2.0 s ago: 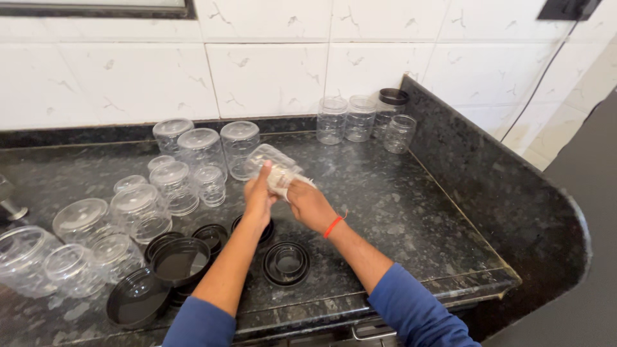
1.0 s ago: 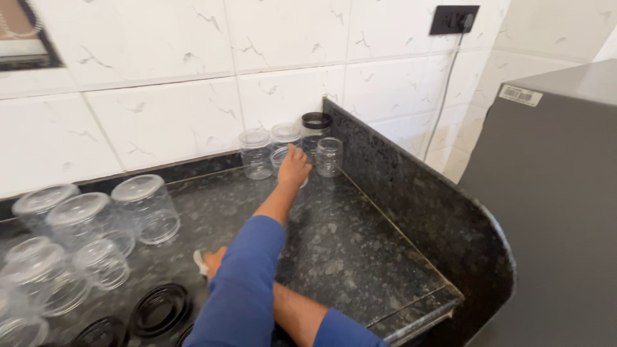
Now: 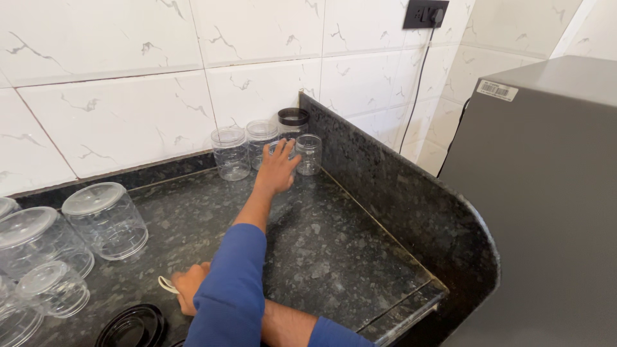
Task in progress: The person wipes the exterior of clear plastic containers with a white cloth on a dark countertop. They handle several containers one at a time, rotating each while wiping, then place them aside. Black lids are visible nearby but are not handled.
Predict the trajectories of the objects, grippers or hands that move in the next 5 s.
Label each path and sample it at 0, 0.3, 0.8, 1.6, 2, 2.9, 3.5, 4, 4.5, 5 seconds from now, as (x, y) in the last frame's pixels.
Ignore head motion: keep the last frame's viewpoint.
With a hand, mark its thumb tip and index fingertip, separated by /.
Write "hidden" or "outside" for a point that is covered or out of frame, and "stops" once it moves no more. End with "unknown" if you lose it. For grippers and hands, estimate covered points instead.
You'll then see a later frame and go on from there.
small clear plastic jar: (281, 159) (439, 179) stops
small clear plastic jar: (55, 289) (55, 289) (55, 289) (222, 225) (280, 203) (288, 204) (357, 202) (353, 206) (339, 203) (336, 199)
white cloth: (167, 284) (230, 247) (318, 194) (350, 205) (341, 207) (328, 201) (344, 188) (337, 176) (343, 190) (342, 193)
left hand: (289, 178)/(297, 157) (297, 146)/(298, 121) (284, 201)/(270, 185) (311, 186)/(301, 184) (296, 191)/(287, 177) (287, 193)/(275, 173) (311, 168)/(313, 164) (314, 172)/(318, 178) (312, 171)/(319, 178) (313, 172)/(313, 181)
right hand: (182, 295)/(181, 285) (224, 274)/(228, 269) (324, 193)/(325, 188) (358, 199)/(355, 198) (350, 201)/(347, 201) (335, 197)/(333, 197) (354, 181)/(346, 183) (343, 183)/(340, 172) stops

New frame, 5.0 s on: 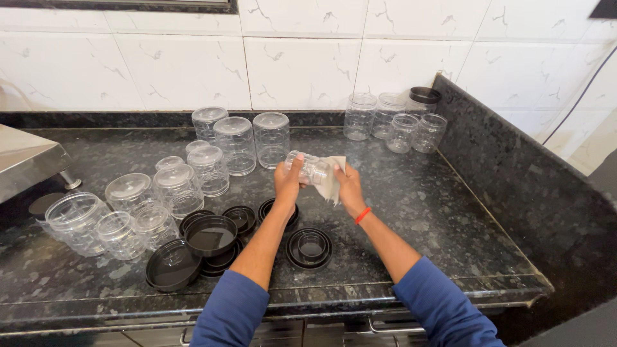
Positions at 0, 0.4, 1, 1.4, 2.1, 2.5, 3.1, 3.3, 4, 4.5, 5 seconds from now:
white cloth: (331, 177) (331, 174) (324, 163) (324, 167) (322, 177) (334, 174) (306, 170) (309, 163) stops
left hand: (299, 157)/(300, 166) (300, 158)/(298, 163) (299, 158)/(306, 164) (297, 156)/(303, 166) (286, 152)/(301, 160) (317, 166)/(319, 169) (293, 157)/(297, 160) (292, 155)/(303, 155) (282, 156)/(296, 160) (287, 156)/(295, 151) (289, 157)/(303, 155)
right hand: (334, 165)/(326, 160) (316, 183)/(324, 162) (323, 174)/(321, 163) (321, 187)/(321, 168) (332, 175)/(325, 165) (342, 163)/(333, 163) (312, 187)/(304, 166) (312, 181)/(308, 158) (308, 187)/(301, 164) stops

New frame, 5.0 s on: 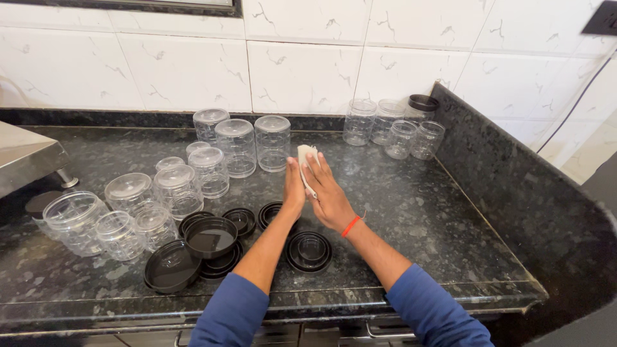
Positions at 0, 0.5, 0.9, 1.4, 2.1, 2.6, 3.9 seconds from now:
small clear plastic jar: (304, 170) (307, 169) (289, 166) (284, 165) (304, 169) stops
white cloth: (307, 166) (310, 165) (291, 175) (294, 175) (320, 186) (318, 190) (306, 167)
left hand: (289, 160)/(303, 158) (292, 162)/(302, 157) (265, 159)/(292, 156) (263, 155)/(286, 151) (283, 156)/(305, 158) (279, 159)/(300, 159) (290, 158)/(300, 157)
right hand: (308, 190)/(301, 164) (309, 188)/(305, 164) (298, 198)/(289, 175) (300, 197)/(294, 173) (319, 182)/(319, 164) (317, 182)/(315, 170) (308, 190)/(304, 169)

